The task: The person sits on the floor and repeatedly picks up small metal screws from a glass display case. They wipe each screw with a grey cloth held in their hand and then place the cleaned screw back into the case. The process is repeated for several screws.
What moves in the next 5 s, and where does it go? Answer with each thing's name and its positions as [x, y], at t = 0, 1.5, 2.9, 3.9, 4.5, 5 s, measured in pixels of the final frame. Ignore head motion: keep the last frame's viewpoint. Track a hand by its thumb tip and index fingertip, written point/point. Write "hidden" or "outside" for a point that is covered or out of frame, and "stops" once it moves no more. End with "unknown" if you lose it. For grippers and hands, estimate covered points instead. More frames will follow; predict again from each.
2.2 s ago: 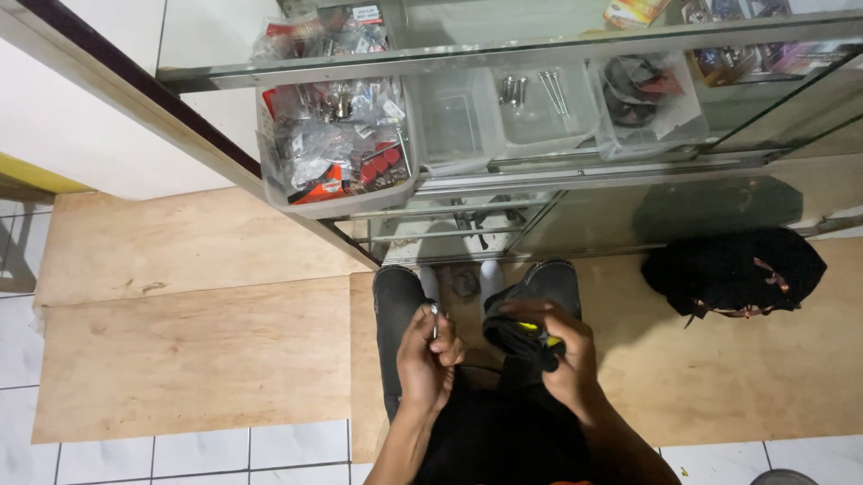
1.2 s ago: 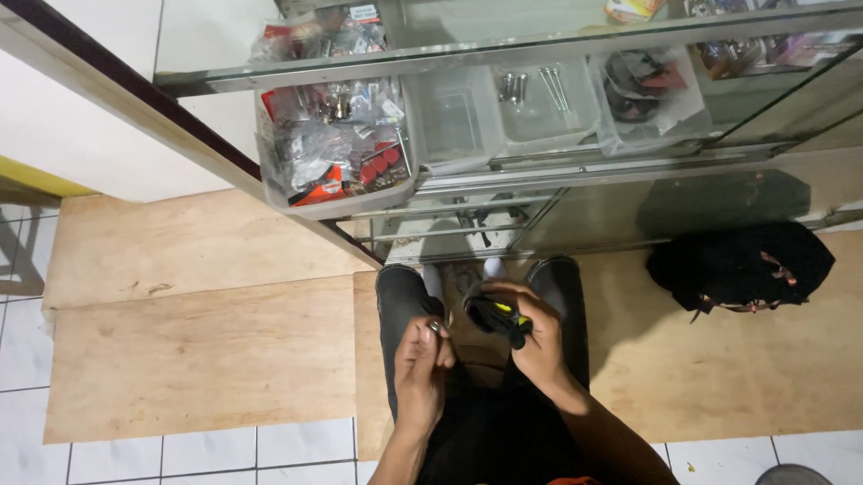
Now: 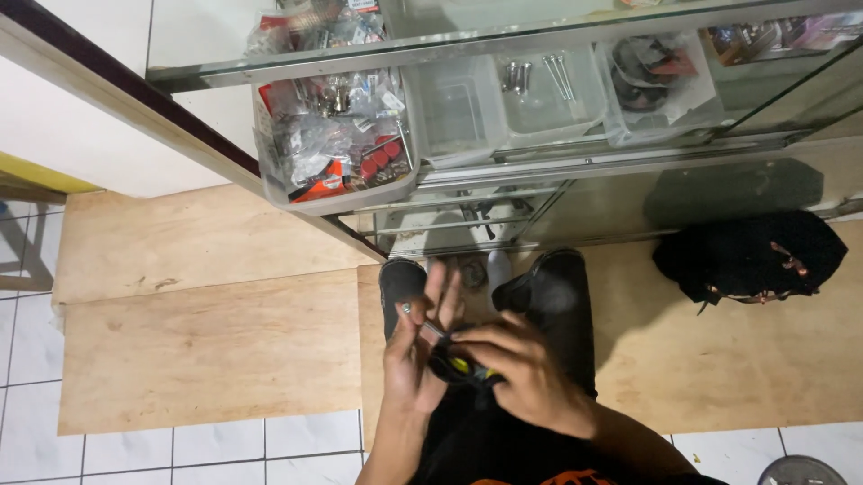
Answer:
grey cloth with black and yellow trim: [462, 362] [505, 349] [496, 345] [473, 362] [482, 359] [488, 319]
long silver screw: [421, 319] [431, 315] [462, 330] [415, 324] [430, 320] [447, 338]
left hand: [401, 308]/[415, 326] [409, 306]/[429, 293] [461, 346]/[477, 357] [407, 322]/[417, 323] [424, 319]/[437, 321] [448, 349]/[460, 351]
right hand: [480, 363]/[456, 346] [497, 351]/[500, 331] [501, 353]/[489, 335] [484, 353]/[464, 344] [491, 359]/[475, 345] [476, 324]/[474, 313]

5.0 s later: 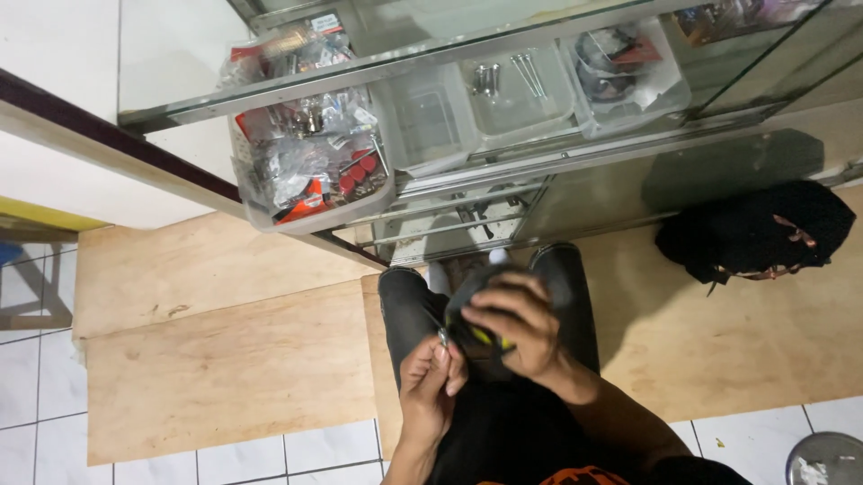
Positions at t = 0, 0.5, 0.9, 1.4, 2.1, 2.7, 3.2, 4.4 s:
grey cloth with black and yellow trim: [480, 318] [477, 302] [480, 318] [484, 315] [508, 282] [508, 293] stops
long silver screw: [442, 339] [455, 358] [458, 361] [468, 366] [469, 310] hidden hidden hidden
left hand: [444, 350]/[457, 352] [450, 362]/[465, 373] [452, 367]/[464, 386] [459, 365]/[470, 387] [473, 300]/[478, 309] [481, 89]/[471, 67] [492, 71]/[478, 65] [427, 251]/[435, 241]
right hand: [469, 324]/[466, 313] [471, 320]/[471, 303] [458, 348]/[472, 329] [473, 328]/[481, 316] [521, 299]/[513, 272] [518, 300]/[509, 280] [513, 306]/[510, 289] [523, 302]/[524, 283]

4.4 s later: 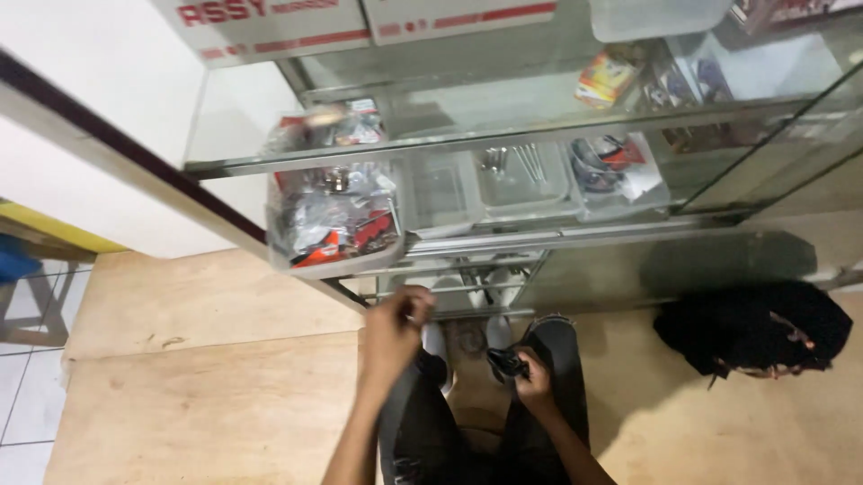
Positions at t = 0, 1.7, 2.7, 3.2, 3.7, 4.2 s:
grey cloth with black and yellow trim: [506, 361] [484, 407] [486, 361] [480, 377] [487, 362] [469, 358]
long silver screw: hidden hidden [462, 400] [460, 385] [462, 376] [462, 367]
left hand: [424, 305]/[433, 296] [462, 426]/[470, 404] [457, 404]/[472, 408] [453, 393]/[463, 413] [459, 393]/[464, 395] [448, 387]/[455, 398]
right hand: [514, 370]/[516, 351] [475, 421]/[476, 394] [486, 367]/[476, 349] [475, 393]/[474, 369] [475, 374]/[480, 342] [486, 370]/[476, 360]

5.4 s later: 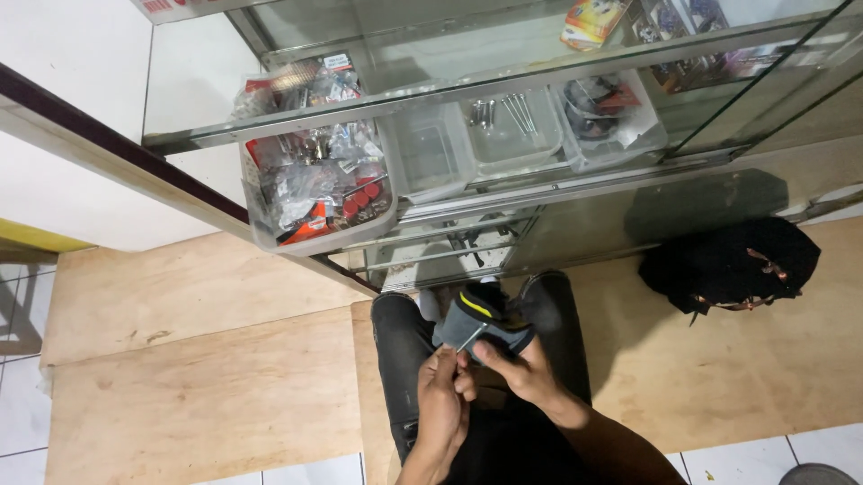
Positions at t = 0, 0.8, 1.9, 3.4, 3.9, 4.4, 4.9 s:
grey cloth with black and yellow trim: [481, 322] [494, 319] [475, 334] [475, 350] [476, 346] [476, 351] [473, 355]
long silver screw: [471, 338] [458, 329] [465, 341] [459, 357] [463, 352] [463, 354] [458, 362]
left hand: [449, 347]/[464, 364] [460, 355]/[470, 362] [477, 352]/[460, 343] [464, 358]/[453, 353] [453, 356]/[428, 334] [467, 355]/[443, 335] [483, 364]/[439, 338]
right hand: [477, 348]/[469, 332] [498, 331]/[492, 318] [473, 358]/[487, 350] [465, 361]/[480, 341] [475, 370]/[492, 365] [467, 372]/[475, 367] [470, 379]/[466, 363]

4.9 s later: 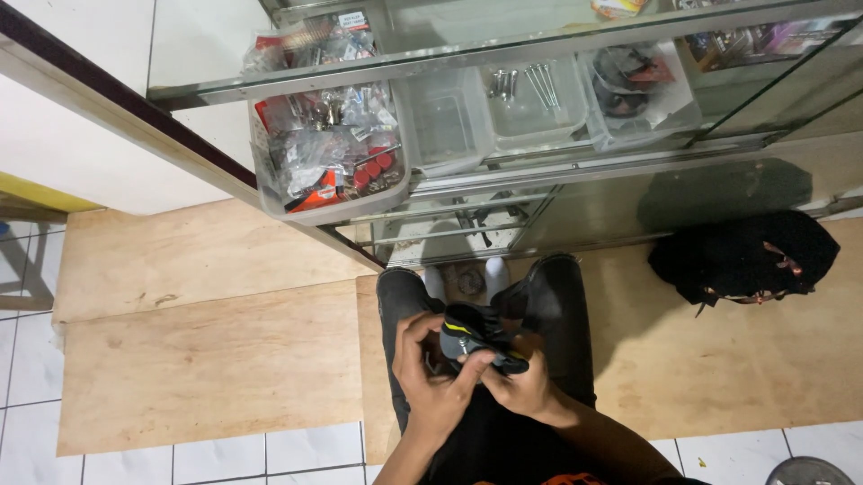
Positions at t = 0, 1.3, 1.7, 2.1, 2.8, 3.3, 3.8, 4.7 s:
grey cloth with black and yellow trim: [479, 338] [482, 321] [488, 325] [483, 316] [498, 322] [493, 314] [491, 356] [478, 343]
long silver screw: [464, 345] [462, 325] [434, 341] [464, 330] [467, 341] [465, 330] hidden hidden
left hand: [490, 349]/[447, 320] [463, 333]/[457, 325] [427, 338]/[439, 329] [461, 344]/[460, 334] [444, 331]/[450, 327] [466, 343]/[461, 340] [455, 337]/[462, 337] [449, 338]/[469, 333]
right hand: [475, 362]/[471, 347] [480, 347]/[489, 330] [474, 345]/[474, 310] [488, 341]/[489, 302] [509, 318]/[505, 307] [491, 333]/[495, 294] [492, 354]/[484, 341] [476, 354]/[487, 333]

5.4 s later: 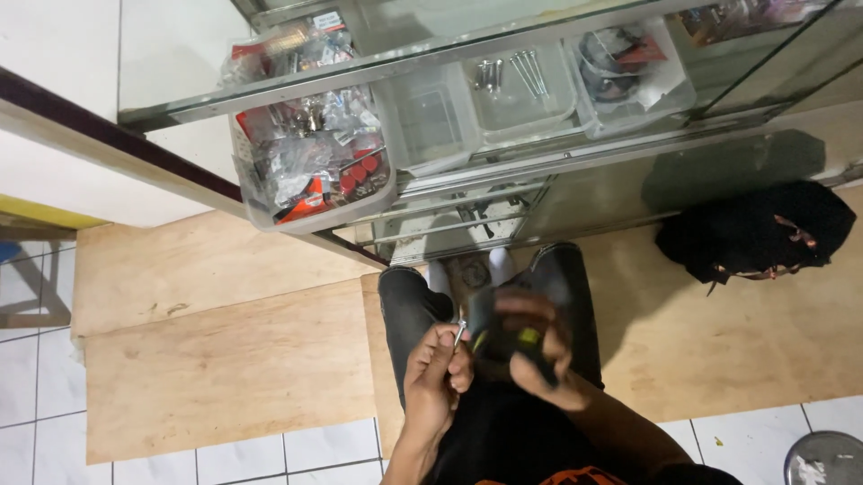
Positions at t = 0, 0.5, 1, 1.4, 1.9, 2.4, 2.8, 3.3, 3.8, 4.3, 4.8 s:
grey cloth with black and yellow trim: [507, 337] [485, 355] [499, 309] [441, 334] [482, 348] [473, 374] [467, 376] [482, 334] [501, 340] [492, 384] [458, 363]
long silver screw: [458, 335] [448, 333] [437, 331] [433, 331] [428, 332] [431, 336] [449, 355] [472, 378] [457, 383] [432, 361] [408, 336]
left hand: [447, 336]/[469, 338] [448, 344]/[463, 362] [427, 325]/[442, 296] [389, 324]/[433, 283] [408, 312]/[436, 295] [411, 317]/[446, 312] [449, 374]/[462, 370] [464, 371]/[474, 400] [450, 380]/[462, 403] [430, 365]/[456, 370] [401, 334]/[422, 334]
right hand: [503, 334]/[506, 322] [494, 369]/[497, 345] [500, 310]/[498, 287] [443, 342]/[436, 327] [506, 352]/[483, 333] [495, 366]/[473, 360] [475, 373]/[459, 358] [496, 343]/[487, 322] [492, 343]/[487, 321] [491, 411]/[496, 399] [456, 391]/[447, 373]

